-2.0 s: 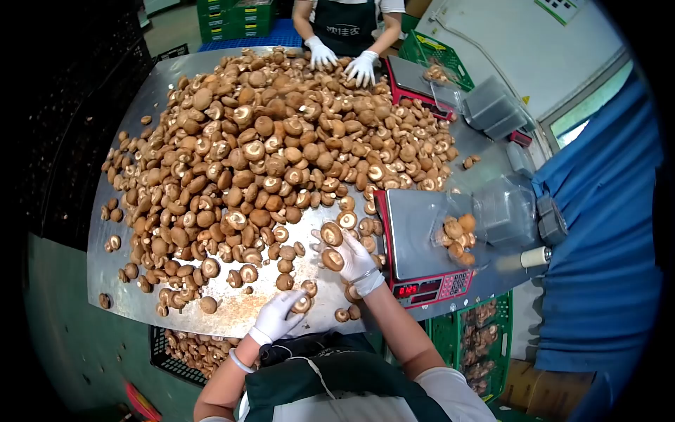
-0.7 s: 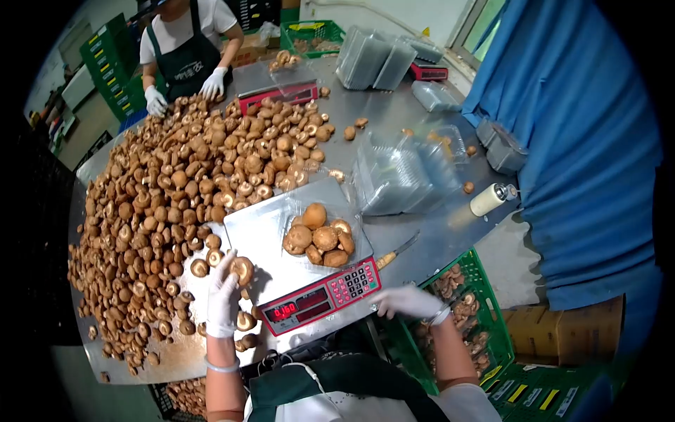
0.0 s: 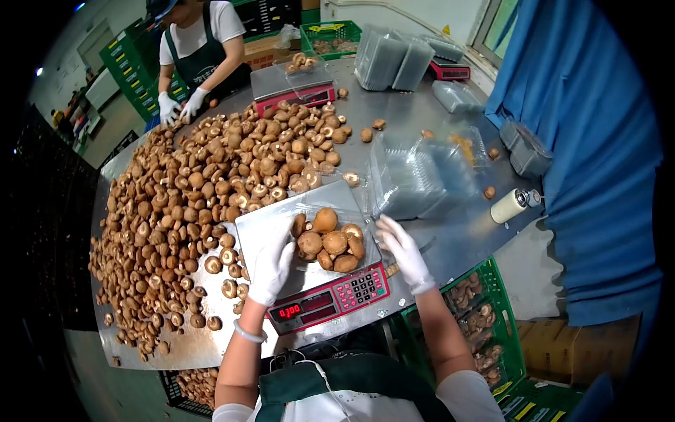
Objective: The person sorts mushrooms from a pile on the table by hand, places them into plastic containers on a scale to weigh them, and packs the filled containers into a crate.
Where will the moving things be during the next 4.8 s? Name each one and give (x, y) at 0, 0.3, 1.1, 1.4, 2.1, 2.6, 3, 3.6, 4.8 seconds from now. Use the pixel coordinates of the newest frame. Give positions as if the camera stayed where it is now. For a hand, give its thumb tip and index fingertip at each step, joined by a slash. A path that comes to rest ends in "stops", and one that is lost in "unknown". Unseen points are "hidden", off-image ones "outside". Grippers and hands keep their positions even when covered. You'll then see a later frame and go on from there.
clear plastic clamshell container: (329, 238) (325, 235) (362, 248) (465, 310) (430, 324) (430, 324) hidden hidden hidden
clear plastic clamshell container: hidden hidden hidden hidden hidden hidden (388, 180) (444, 122) (303, 245)
brown mushroom: (298, 225) (291, 230) (329, 244) hidden hidden hidden hidden hidden hidden
handful of brown mushrooms: (323, 238) (323, 238) (362, 249) (464, 311) (432, 323) (432, 323) hidden hidden hidden
cluster of small mushrooms: hidden hidden hidden hidden hidden hidden hidden (250, 327) (212, 329)
left hand: (293, 245)/(291, 219) (282, 267)/(276, 246) (335, 290)/(335, 277) (369, 302)/(380, 283) (391, 311)/(394, 301) (360, 307)/(366, 296) (274, 333)/(275, 319) (215, 357)/(215, 350) (203, 333)/(201, 323)
right hand: (379, 241)/(377, 224) (385, 194)/(367, 184) (420, 271)/(416, 269) (500, 321)/(496, 321) (468, 347)/(485, 347) (493, 278)/(494, 272) (382, 194)/(388, 198) (451, 182)/(439, 189) (220, 344)/(210, 316)

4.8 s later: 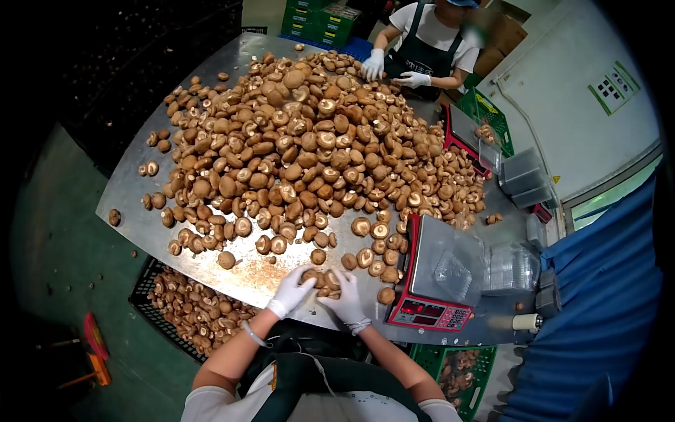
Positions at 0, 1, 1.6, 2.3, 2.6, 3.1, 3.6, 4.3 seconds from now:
cluster of small mushrooms: (324, 282) (281, 256) (303, 256) (315, 285) (315, 285) (315, 285) (311, 285) (305, 285)
left hand: (315, 281)/(313, 268) (274, 276)/(272, 255) (300, 268)/(291, 241) (278, 284)/(282, 268) (277, 273)/(278, 261) (291, 251)/(292, 239) (206, 260)/(215, 260) (291, 282)/(287, 257)
right hand: (319, 300)/(334, 269) (294, 270)/(284, 247) (308, 270)/(311, 244) (344, 239)/(347, 216) (342, 244)/(344, 233) (355, 227)/(335, 222) (286, 276)/(280, 255) (316, 303)/(322, 267)

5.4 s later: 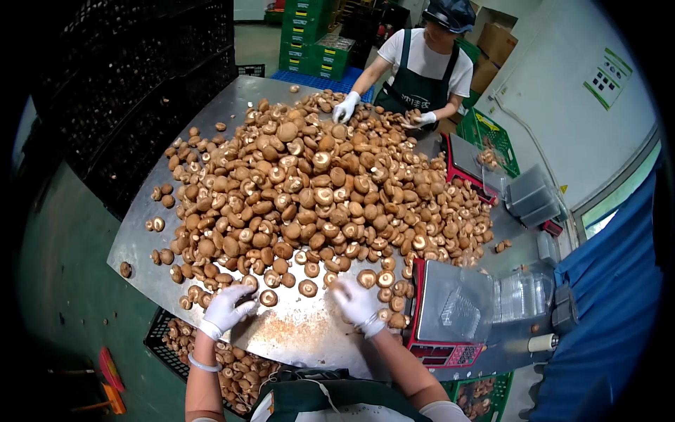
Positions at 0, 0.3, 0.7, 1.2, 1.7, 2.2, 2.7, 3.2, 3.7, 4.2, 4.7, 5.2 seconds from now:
left hand: (254, 305)/(251, 289) (275, 240)/(268, 220) (333, 201)/(326, 183) (333, 237)/(328, 213) (321, 295)/(315, 260) (308, 355)/(313, 336) (305, 363)/(308, 339) (309, 358)/(312, 335) (243, 324)/(242, 314) (282, 339)/(277, 316) (266, 312)/(285, 316) (297, 341)/(282, 313)
right hand: (330, 294)/(332, 279) (357, 213)/(361, 194) (349, 193)/(360, 172) (348, 235)/(353, 221) (336, 297)/(338, 275) (342, 341)/(338, 320) (320, 353)/(313, 328) (345, 326)/(348, 299) (306, 316)/(300, 303) (300, 309)/(290, 303) (295, 319)/(288, 304) (295, 305)/(290, 294)

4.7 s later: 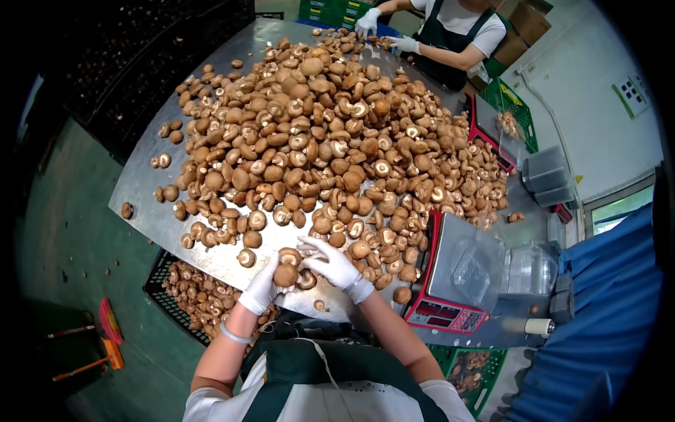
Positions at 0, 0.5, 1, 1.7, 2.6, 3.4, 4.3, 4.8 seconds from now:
handful of brown mushrooms: (287, 268) (292, 273) (265, 282) (285, 289) (277, 281) (289, 281) (291, 273) (277, 269)
left hand: (274, 250)/(293, 256) (304, 284)/(290, 253) (255, 267)/(271, 272) (284, 269)/(294, 271) (276, 270)/(283, 263) (270, 252)/(296, 257) (286, 264)/(299, 245) (265, 254)/(284, 240)
right hand: (305, 259)/(299, 242) (307, 243)/(302, 231) (361, 255)/(368, 235) (318, 264)/(318, 250) (300, 255)/(300, 240) (301, 258)/(297, 248) (314, 221)/(316, 215) (335, 207)/(327, 205)

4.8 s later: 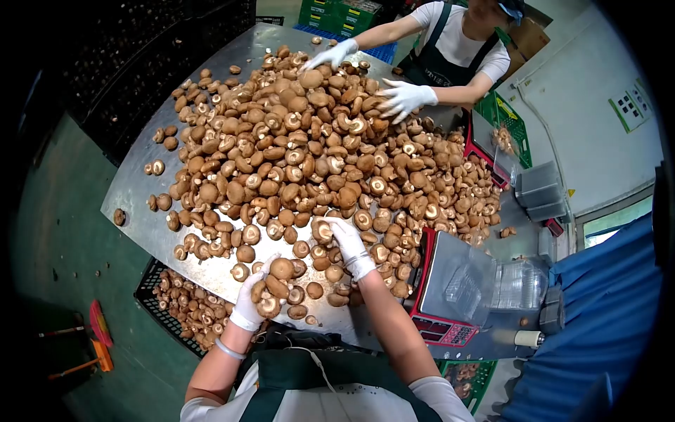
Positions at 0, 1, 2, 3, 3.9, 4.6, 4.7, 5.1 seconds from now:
handful of brown mushrooms: (272, 287) (314, 272) (325, 253) (499, 291) (470, 299) stops
left hand: (261, 272)/(279, 257) (320, 274)/(323, 246) (314, 279)/(311, 259) (260, 259)/(261, 251) (288, 283)/(283, 262) (274, 264)/(266, 239) (294, 250)/(288, 220) (317, 248)/(316, 228)
right hand: (331, 224)/(322, 222) (328, 263)/(305, 255) (373, 239)/(334, 230) (526, 299)/(513, 278) (349, 251)/(354, 241) (329, 189)/(339, 166) (327, 198)/(334, 168) (329, 262)/(325, 239)

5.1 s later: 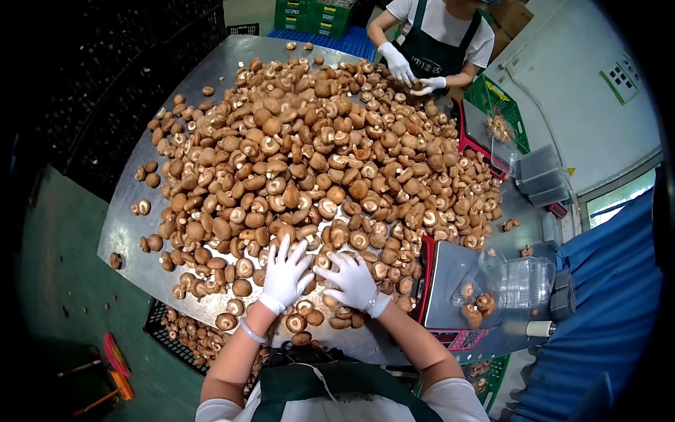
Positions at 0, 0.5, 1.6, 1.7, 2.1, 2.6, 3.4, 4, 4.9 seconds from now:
large brown mushroom: hidden (302, 286) (293, 243) (287, 244) (249, 246) (260, 286) (271, 344) (268, 335) (243, 305)
left hand: (311, 276)/(309, 256) (302, 293)/(302, 280) (282, 242)/(296, 233) (276, 244)/(295, 235) (238, 248)/(245, 230) (241, 287)/(262, 278) (256, 327)/(279, 329) (252, 318)/(275, 322) (222, 302)/(258, 296)
right hand: (326, 290)/(319, 267) (316, 220)/(316, 208) (340, 224)/(343, 211) (341, 223)/(344, 211) (288, 293)/(282, 270) (317, 255)/(297, 259) (335, 290)/(329, 277) (290, 255)/(298, 237) (286, 223)/(288, 202)

